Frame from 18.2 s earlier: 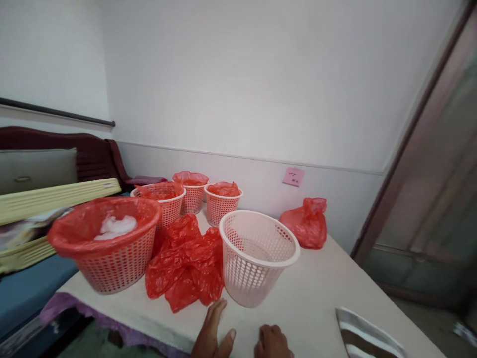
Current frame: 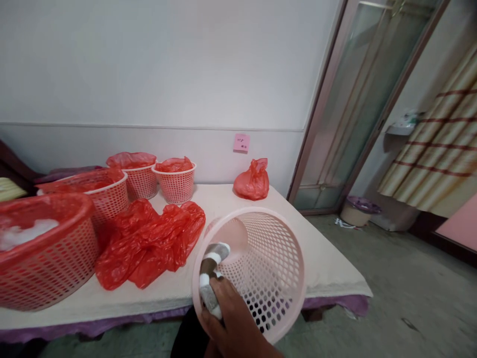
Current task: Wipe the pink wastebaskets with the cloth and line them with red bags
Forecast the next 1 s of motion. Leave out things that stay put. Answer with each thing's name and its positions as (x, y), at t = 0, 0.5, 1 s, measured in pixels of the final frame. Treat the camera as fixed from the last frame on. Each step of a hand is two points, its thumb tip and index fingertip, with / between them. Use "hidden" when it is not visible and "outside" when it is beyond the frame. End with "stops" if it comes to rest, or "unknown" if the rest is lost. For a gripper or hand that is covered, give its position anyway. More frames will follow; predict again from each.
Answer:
gray, white and brown striped cloth: (211, 273) (232, 265) (222, 287)
right hand: (207, 313)/(206, 281) (236, 280)/(232, 274) (230, 316)/(224, 310)

